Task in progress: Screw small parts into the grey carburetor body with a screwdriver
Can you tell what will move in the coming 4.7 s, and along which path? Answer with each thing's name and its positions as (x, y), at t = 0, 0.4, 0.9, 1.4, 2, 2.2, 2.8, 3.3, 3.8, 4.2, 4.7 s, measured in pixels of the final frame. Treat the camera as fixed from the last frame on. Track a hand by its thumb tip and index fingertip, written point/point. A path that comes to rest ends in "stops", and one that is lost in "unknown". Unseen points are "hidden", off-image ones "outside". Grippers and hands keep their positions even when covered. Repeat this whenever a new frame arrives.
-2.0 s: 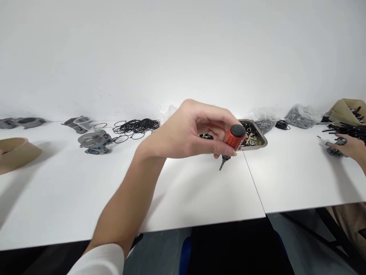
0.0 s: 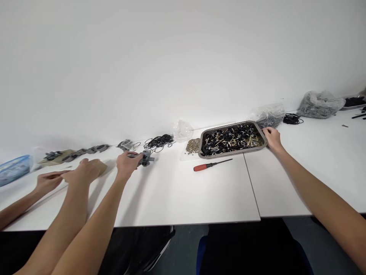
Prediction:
grey carburetor body: hidden (211, 168) (235, 183) (235, 183) (235, 183) (235, 183) (236, 182) (232, 182) stops
brass shaft with black lever: hidden hidden hidden (206, 151) (195, 158) (205, 184) (217, 183) (211, 183) (213, 181) (223, 181) (223, 183)
right hand: (264, 129)/(261, 132) (263, 129)/(261, 132) (263, 129)/(260, 133) (263, 130)/(262, 136) (259, 122)/(255, 127) (230, 141)/(229, 150) (215, 164)/(219, 176) (218, 159)/(220, 171) (218, 160)/(220, 171) (218, 161)/(220, 171) (216, 163)/(219, 174)

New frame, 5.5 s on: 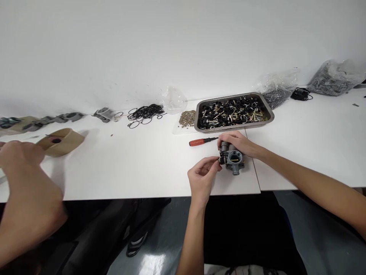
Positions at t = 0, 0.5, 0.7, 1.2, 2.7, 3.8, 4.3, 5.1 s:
red-handled screwdriver: (206, 141) (206, 141) (206, 141) (206, 141) (147, 118) (148, 114) (173, 113) (189, 119)
left hand: (221, 161)/(219, 159) (219, 160)/(218, 159) (222, 161)/(221, 158) (221, 161)/(221, 159) (134, 106)/(137, 113) (139, 102)/(138, 110) (162, 100)/(166, 108) (176, 105)/(182, 113)
right hand: (217, 136)/(219, 148) (217, 136)/(219, 148) (218, 137)/(220, 148) (218, 138)/(220, 148) (216, 138)/(219, 150) (218, 135)/(218, 144) (220, 133)/(219, 131) (220, 135)/(222, 134)

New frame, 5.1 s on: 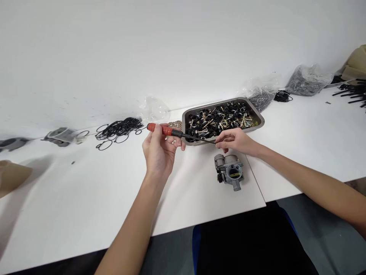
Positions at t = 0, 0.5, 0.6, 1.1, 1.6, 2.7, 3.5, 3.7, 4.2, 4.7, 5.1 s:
left hand: (159, 119)/(168, 127) (162, 119)/(168, 127) (165, 119)/(169, 127) (177, 126)/(174, 126) (176, 127)/(175, 127) (166, 123)/(170, 127) (162, 124)/(166, 127) (164, 125)/(167, 127) stops
right hand: (215, 147)/(217, 145) (214, 144)/(217, 144) (215, 143)/(217, 143) (215, 146)/(219, 145) (216, 145)/(219, 143) (230, 120)/(229, 119) (203, 129)/(202, 120) (201, 128)/(202, 121) (206, 126)/(207, 124) (208, 125)/(208, 125) (209, 121)/(208, 122)

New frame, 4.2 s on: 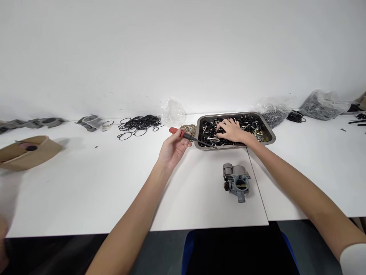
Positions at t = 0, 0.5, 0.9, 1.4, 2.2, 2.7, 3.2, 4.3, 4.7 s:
brass shaft with black lever: hidden hidden (223, 129) (231, 118) hidden hidden hidden hidden hidden
right hand: (217, 134)/(218, 132) (220, 134)/(219, 133) (221, 130)/(220, 131) (232, 116)/(231, 119) (223, 132)/(219, 134) (225, 132)/(225, 134) (226, 130)/(231, 130) (227, 131)/(225, 135) (224, 128)/(221, 126)

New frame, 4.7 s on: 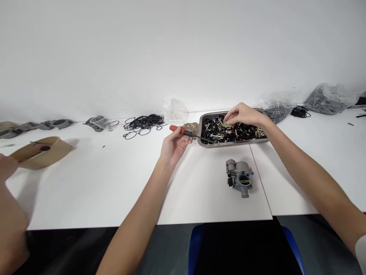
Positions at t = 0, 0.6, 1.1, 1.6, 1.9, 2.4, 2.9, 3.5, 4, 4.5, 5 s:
red-handled screwdriver: (188, 133) (188, 133) (186, 133) (187, 133) (187, 134) (178, 124) (192, 91) (231, 132) (237, 137) (246, 142) (249, 145)
round brass valve plate: (226, 125) (245, 173) (243, 177) (243, 177) (245, 178) (241, 180) (239, 176) stops
left hand: (180, 128)/(184, 128) (179, 126)/(181, 128) (179, 126)/(179, 129) (180, 126)/(179, 130) (181, 126)/(180, 130) (170, 116)/(172, 117) (184, 68)/(190, 80) (239, 120)/(241, 123) (248, 131)/(240, 137) (250, 143)/(264, 121) (259, 134)/(279, 121)
right hand: (226, 125)/(223, 124) (242, 170)/(237, 169) (242, 182)/(238, 178) (239, 183)/(231, 175) (238, 180)/(226, 172) (243, 201)/(221, 182) (235, 194)/(221, 178) stops

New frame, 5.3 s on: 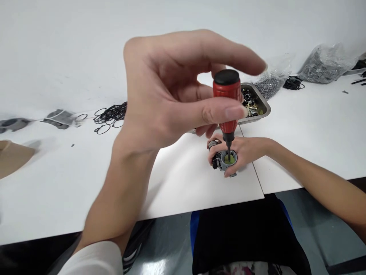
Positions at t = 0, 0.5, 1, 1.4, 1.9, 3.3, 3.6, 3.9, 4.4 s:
left hand: (248, 109)/(254, 65) (243, 96)/(253, 84) (241, 99)/(245, 83) unknown

